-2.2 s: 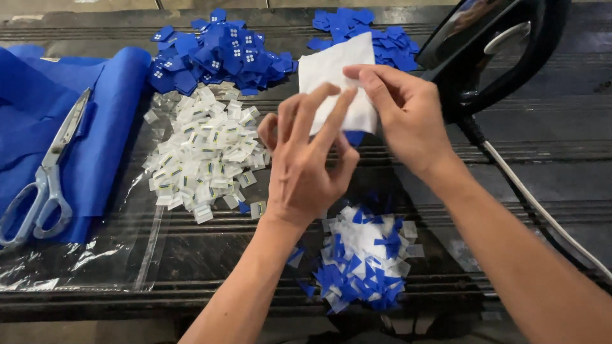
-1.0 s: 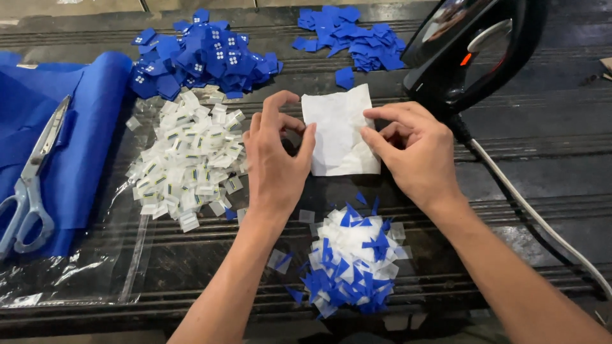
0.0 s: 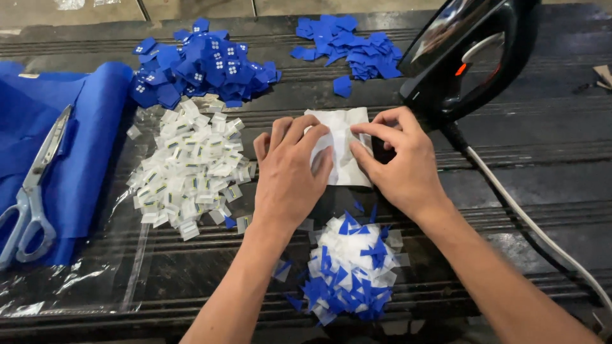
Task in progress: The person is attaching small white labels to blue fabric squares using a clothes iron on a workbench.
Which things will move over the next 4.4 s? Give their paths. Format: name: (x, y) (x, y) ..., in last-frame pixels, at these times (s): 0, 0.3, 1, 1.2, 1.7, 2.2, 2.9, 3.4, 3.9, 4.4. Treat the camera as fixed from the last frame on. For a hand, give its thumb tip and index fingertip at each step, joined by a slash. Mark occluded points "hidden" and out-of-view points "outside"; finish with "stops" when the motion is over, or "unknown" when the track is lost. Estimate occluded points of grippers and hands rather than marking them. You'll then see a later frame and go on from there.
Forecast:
black clothes iron: (464, 60) (464, 60) (464, 60) (464, 60) (442, 32) (421, 110) (434, 141) (432, 142) (436, 140) (431, 137)
right hand: (351, 144)/(352, 130) (349, 145)/(353, 128) (460, 97)/(491, 114) (482, 61)/(501, 74) outside/(497, 7) (404, 46)/(449, 63) (395, 109)/(448, 107) stops

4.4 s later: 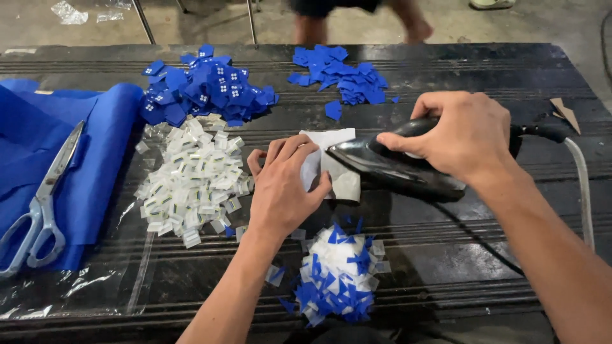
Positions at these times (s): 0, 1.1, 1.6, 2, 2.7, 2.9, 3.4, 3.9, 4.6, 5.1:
white pressing cloth: (330, 165) (329, 164) (330, 165) (330, 163) (328, 167) (329, 167) (331, 152) (324, 147) (323, 146) (323, 139)
black clothes iron: (409, 158) (428, 74) (434, 72) (436, 76) (430, 99) stops
blue fabric piece with white logo: hidden hidden hidden hidden hidden hidden (331, 170) (328, 163) (327, 162) (324, 159)
left hand: (325, 173)/(318, 151) (324, 175)/(316, 151) (324, 175)/(315, 153) (325, 174)/(316, 151) (344, 209)/(328, 153) (340, 201)/(329, 156) (326, 175)/(329, 157) (322, 165)/(328, 155) (321, 163)/(327, 154) (313, 156)/(318, 146)
right hand: (378, 136)/(419, 131) (445, 105)/(457, 79) (433, 112)/(457, 102) (435, 117)/(459, 109) (368, 154)/(375, 146) (371, 158)/(372, 148) (374, 154)/(377, 149) (336, 165)/(334, 157) (332, 164)/(329, 155) (335, 163)/(329, 154)

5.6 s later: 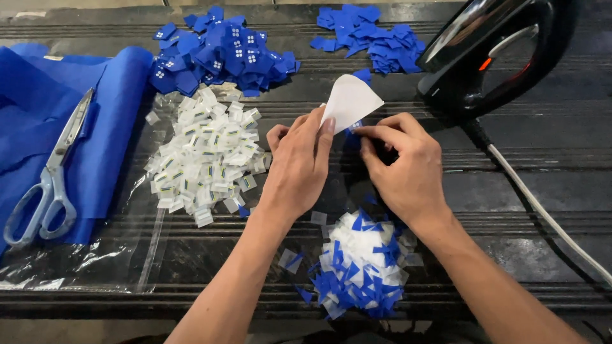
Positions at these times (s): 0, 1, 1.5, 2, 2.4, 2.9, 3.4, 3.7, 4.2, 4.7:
white pressing cloth: (350, 102) (306, 107) (298, 114) stops
blue fabric piece with white logo: (353, 131) (356, 133) (359, 133) (360, 128) (360, 128) (367, 125) stops
clear label backing film: (355, 126) (358, 129) (360, 130) (361, 125) (362, 122) stops
left hand: (332, 123)/(335, 111) (292, 128)/(312, 118) (339, 128)/(342, 104) (347, 137)/(351, 95) (348, 131)/(354, 90) (357, 126)/(357, 88) (357, 127)/(351, 95) stops
right hand: (366, 139)/(355, 130) (359, 138)/(360, 131) (356, 138)/(368, 113) (364, 136)/(366, 117) (365, 133)/(367, 104) (369, 122)/(371, 115) (365, 132)/(368, 118) (363, 133)/(367, 126) stops

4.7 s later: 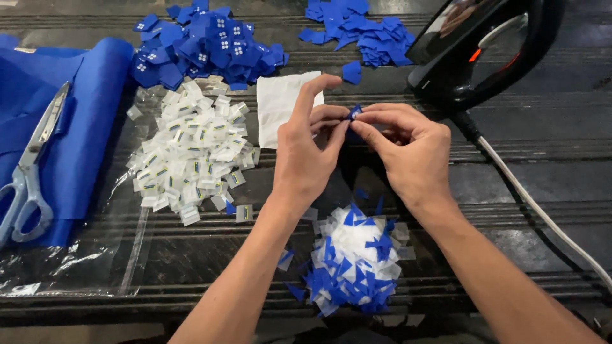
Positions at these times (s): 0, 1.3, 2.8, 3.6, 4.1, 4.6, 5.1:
blue fabric piece with white logo: (355, 115) (346, 117) (344, 108) (345, 113) (356, 121) stops
clear label backing film: (356, 113) (355, 137) hidden hidden hidden hidden hidden
left hand: (345, 123)/(338, 85) (334, 115)/(327, 75) (331, 107)/(303, 67) (332, 109)/(306, 69) (348, 116)/(331, 70) stops
right hand: (353, 125)/(357, 118) (355, 132)/(356, 121) (306, 201)/(325, 199) (363, 106)/(370, 99) (357, 116)/(361, 108) (361, 111)/(364, 107) (363, 113)/(363, 113)

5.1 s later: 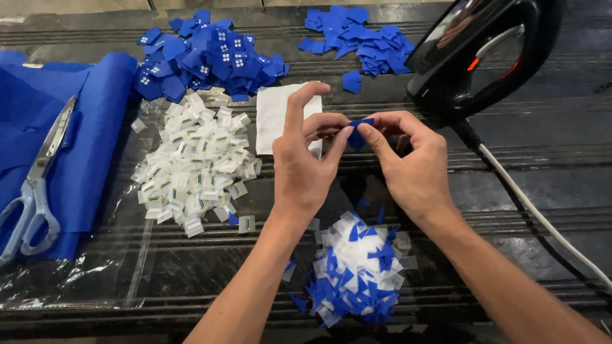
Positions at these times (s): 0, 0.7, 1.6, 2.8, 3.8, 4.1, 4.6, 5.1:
left hand: (348, 127)/(328, 85) (350, 131)/(327, 85) (345, 129)/(321, 94) (347, 126)/(321, 91) (345, 123)/(309, 95) (347, 125)/(311, 92) (346, 126)/(309, 97) (344, 121)/(312, 97)
right hand: (362, 125)/(363, 124) (363, 124)/(363, 125) (366, 118)/(362, 123) (362, 119)/(359, 119) (374, 108)/(359, 109) (363, 120)/(359, 120) (360, 117)/(352, 122) (367, 116)/(355, 122)

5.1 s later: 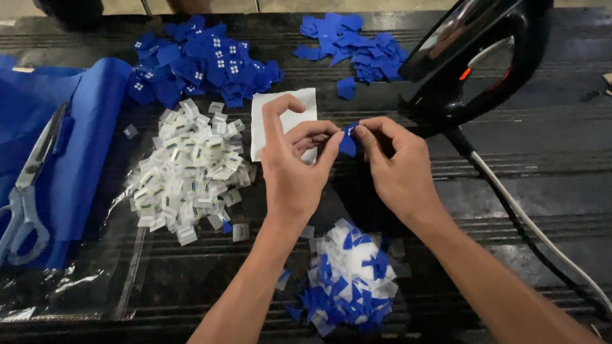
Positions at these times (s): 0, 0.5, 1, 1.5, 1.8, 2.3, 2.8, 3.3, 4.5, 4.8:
blue fabric piece with white logo: (349, 139) (349, 137) (346, 142) (322, 118) hidden hidden hidden hidden hidden hidden
plain blue fabric piece: (346, 88) (346, 88) (346, 88) (346, 88) (346, 88) (346, 88) (348, 112) (343, 136) (345, 145) (343, 147)
left hand: (338, 132)/(307, 109) (339, 132)/(305, 107) (342, 134)/(307, 110) (309, 115)/(271, 94) (223, 62)/(182, 48) (279, 78)/(279, 74) (318, 134)/(316, 119) (319, 137)/(319, 116) (313, 143)/(340, 148) (314, 146)/(339, 149)
right hand: (361, 126)/(349, 131) (367, 121)/(350, 126) (354, 126)/(348, 129) (369, 119)/(353, 128) (367, 123)/(352, 135) (346, 134)/(358, 106) (341, 154)/(344, 127) (341, 145)/(342, 132) (353, 169)/(356, 181) (351, 206)/(362, 216)

